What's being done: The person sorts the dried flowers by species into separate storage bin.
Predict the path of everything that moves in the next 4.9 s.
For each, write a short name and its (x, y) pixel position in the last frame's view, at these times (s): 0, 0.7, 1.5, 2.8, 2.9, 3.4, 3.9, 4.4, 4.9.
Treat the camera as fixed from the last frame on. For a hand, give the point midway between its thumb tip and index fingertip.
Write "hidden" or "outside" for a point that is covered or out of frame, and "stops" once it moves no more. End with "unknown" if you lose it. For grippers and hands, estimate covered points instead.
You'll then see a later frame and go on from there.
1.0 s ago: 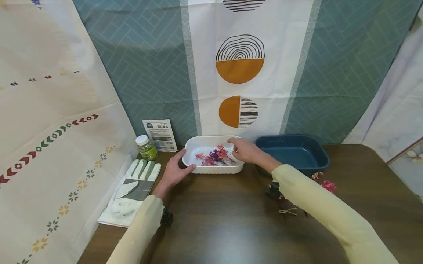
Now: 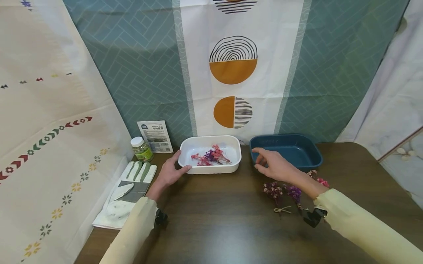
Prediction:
left hand: (183, 158) (182, 158) (184, 155) (236, 188) (237, 189) (247, 194) (255, 193) (264, 194) (268, 193)
right hand: (252, 158) (272, 158) (292, 152) (314, 153) (313, 153) (310, 154) stops

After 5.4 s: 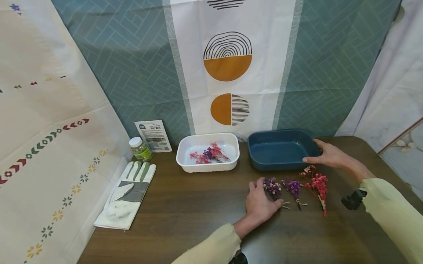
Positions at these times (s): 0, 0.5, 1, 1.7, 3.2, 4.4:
purple and white dried flower bunch tied with twine: (273, 189) (275, 190) (275, 191) (274, 191) (271, 153) (275, 146)
left hand: (272, 190) (274, 191) (272, 191) (269, 191) (268, 153) (271, 144)

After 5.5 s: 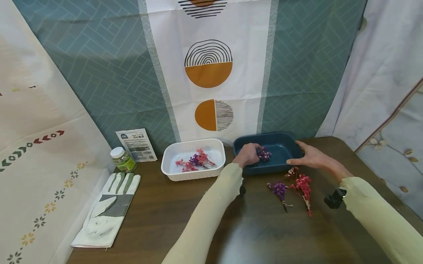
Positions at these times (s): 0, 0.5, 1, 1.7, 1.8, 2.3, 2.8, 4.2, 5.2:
violet dried flower bunch: (280, 192) (280, 192) (280, 192) (280, 191) (281, 191) (281, 192) (280, 191) (277, 179) (263, 149)
left hand: (258, 154) (266, 150) (272, 177) (280, 187) (281, 188) (282, 189) (278, 190) (275, 178) (260, 147)

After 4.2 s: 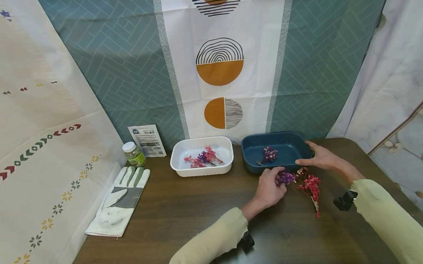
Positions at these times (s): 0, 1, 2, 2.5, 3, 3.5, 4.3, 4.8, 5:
violet dried flower bunch: (285, 179) (271, 148) (270, 152) (269, 153) (265, 153) (259, 154) stops
left hand: (283, 177) (268, 146) (266, 150) (266, 151) (273, 153) (295, 185) (312, 188) (315, 191) (314, 192)

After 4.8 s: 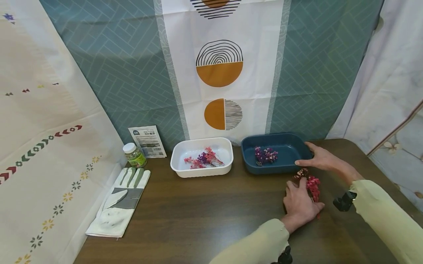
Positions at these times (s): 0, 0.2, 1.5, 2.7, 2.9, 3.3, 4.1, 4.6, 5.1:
red dried flower bunch with a pale sprig: (313, 187) (314, 188) (310, 190) (288, 177) (285, 168) (283, 152) (288, 148) (289, 152) (290, 155)
left hand: (314, 191) (313, 193) (305, 195) (281, 182) (279, 173) (278, 156) (282, 151) (283, 155) (284, 157)

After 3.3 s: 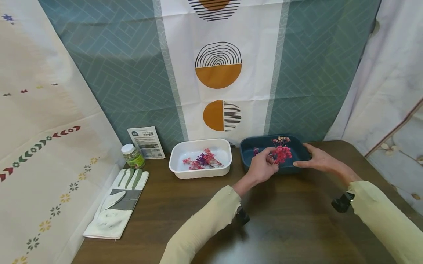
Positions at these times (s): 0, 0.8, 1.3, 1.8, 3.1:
left hand: (276, 158) (281, 153) (282, 156) (282, 158) (260, 157)

